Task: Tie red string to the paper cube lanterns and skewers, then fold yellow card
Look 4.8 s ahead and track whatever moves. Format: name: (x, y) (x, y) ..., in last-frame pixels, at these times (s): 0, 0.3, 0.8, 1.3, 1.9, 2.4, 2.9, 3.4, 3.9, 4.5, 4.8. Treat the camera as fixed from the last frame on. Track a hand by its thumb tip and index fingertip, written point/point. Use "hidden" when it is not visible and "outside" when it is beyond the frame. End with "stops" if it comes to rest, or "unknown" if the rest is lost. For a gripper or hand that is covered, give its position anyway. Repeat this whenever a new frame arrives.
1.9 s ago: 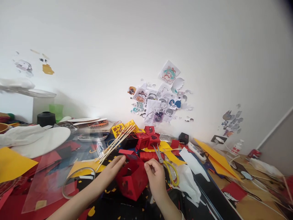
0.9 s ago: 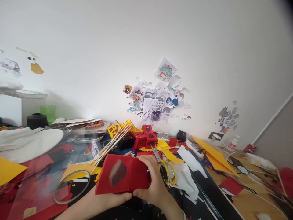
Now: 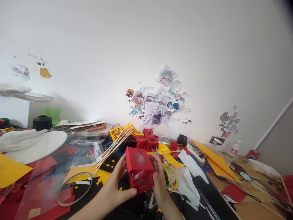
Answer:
red paper cube lantern: (140, 170) (137, 173) (136, 173) (137, 173) (136, 175) (135, 177) (134, 178) (134, 178) (131, 185) stops
left hand: (135, 187)/(129, 154) (129, 183)/(131, 154) (127, 183)/(137, 160) (126, 183)/(138, 162) (133, 186)/(135, 161) (136, 190)/(135, 161) (131, 187)/(133, 162) (132, 185)/(131, 160) (131, 177)/(130, 161) (130, 175)/(131, 161) (129, 175)/(129, 159)
right hand: (155, 172)/(151, 155) (152, 172)/(149, 153) (140, 178)/(143, 156) (140, 179)/(142, 157) (138, 176)/(141, 157) (137, 174)/(138, 160) (135, 183)/(137, 161) (135, 188)/(132, 166) (136, 177)/(132, 165) (134, 180)/(131, 165) (133, 181)/(130, 165)

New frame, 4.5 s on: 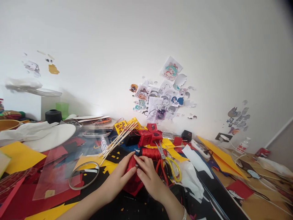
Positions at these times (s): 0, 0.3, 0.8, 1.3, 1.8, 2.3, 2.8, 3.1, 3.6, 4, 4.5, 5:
red paper cube lantern: (134, 176) (134, 176) (134, 172) (134, 168) (133, 165) (135, 168) (136, 176) (137, 177) (138, 177) (139, 175) (141, 172) (140, 171)
left hand: (134, 165)/(135, 153) (133, 166)/(133, 151) (132, 165)/(133, 150) (129, 163)/(131, 150) (130, 169)/(132, 151) (129, 173)/(132, 152) (131, 190)/(137, 162) (134, 193)/(139, 163) (136, 195)/(138, 160) (136, 193)/(138, 162) (139, 192)/(141, 169) (139, 191)/(142, 168)
right hand: (138, 171)/(135, 156) (136, 171)/(134, 156) (139, 168)/(137, 154) (142, 164)/(140, 156) (139, 168)/(142, 180) (144, 162)/(147, 176) (148, 162)/(152, 173) (147, 165)/(144, 162) (149, 163)/(144, 163) (150, 164)/(146, 163) (151, 168)/(148, 167) (149, 164)/(147, 164)

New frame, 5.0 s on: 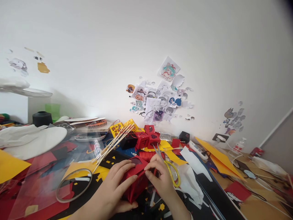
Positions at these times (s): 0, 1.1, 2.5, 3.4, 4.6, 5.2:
red paper cube lantern: (136, 178) (137, 168) (136, 167) (135, 180) (133, 182) (132, 181)
left hand: (135, 201)/(139, 176) (133, 176)/(129, 155) (132, 174)/(127, 160) (129, 175)/(133, 156) (129, 168)/(133, 161) (125, 167)/(129, 162)
right hand: (146, 170)/(144, 171) (155, 158)/(152, 153) (146, 163)/(143, 160) (149, 164)/(141, 160) (148, 173)/(136, 165) (146, 169)/(138, 162)

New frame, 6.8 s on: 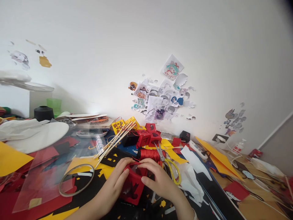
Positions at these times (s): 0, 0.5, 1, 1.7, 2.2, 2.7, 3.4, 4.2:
red paper cube lantern: (133, 183) (133, 183) (138, 171) (138, 164) (181, 153) (200, 151) (226, 150) (226, 150)
red-handled scissors: (170, 175) (170, 175) (170, 175) (170, 175) (170, 175) (170, 175) (170, 175) (188, 170)
left hand: (128, 168)/(135, 164) (126, 171)/(134, 161) (126, 160)/(130, 152) (132, 166)/(132, 153) (134, 169)/(133, 161) (136, 174)/(136, 169) (135, 177)/(137, 175) (151, 163)/(151, 153)
right hand: (140, 180)/(136, 169) (138, 187)/(136, 168) (145, 168)/(142, 159) (150, 158)/(145, 157) (193, 148)/(187, 152) unknown

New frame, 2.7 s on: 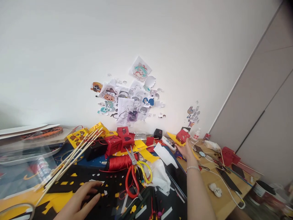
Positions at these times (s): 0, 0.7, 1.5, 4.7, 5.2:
red paper cube lantern: (169, 147) (187, 141) stops
spool of red string: (120, 163) (120, 163) (126, 163) outside outside
red-handled scissors: (132, 177) (132, 177) (142, 176) hidden hidden
left hand: (100, 193)/(103, 185) (100, 196)/(103, 193) (122, 172)/(122, 161) unknown

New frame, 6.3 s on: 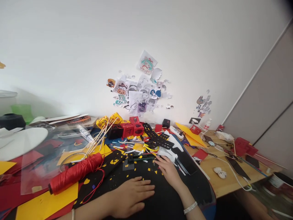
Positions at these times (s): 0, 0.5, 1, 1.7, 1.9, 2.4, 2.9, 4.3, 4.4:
spool of red string: (76, 174) (76, 174) (76, 169) (75, 162) (66, 159) (69, 160) (63, 160) stops
black marker with purple end: (110, 173) (110, 173) (110, 173) (82, 174) (67, 169) (71, 172) (64, 172) (60, 171) (62, 171)
pile of paper scraps: (143, 153) (141, 154) (134, 154) (128, 154) (128, 154) (127, 153) (134, 149) stops
left hand: (144, 207)/(158, 194) (116, 192)/(125, 182) unknown
right hand: (161, 164)/(154, 160) (143, 179)/(139, 168) (125, 186)/(127, 169) (82, 201)/(85, 179) (90, 187)/(94, 170) (100, 171)/(97, 164) (129, 159)/(129, 154) (134, 164)/(133, 156) (135, 161)/(135, 154)

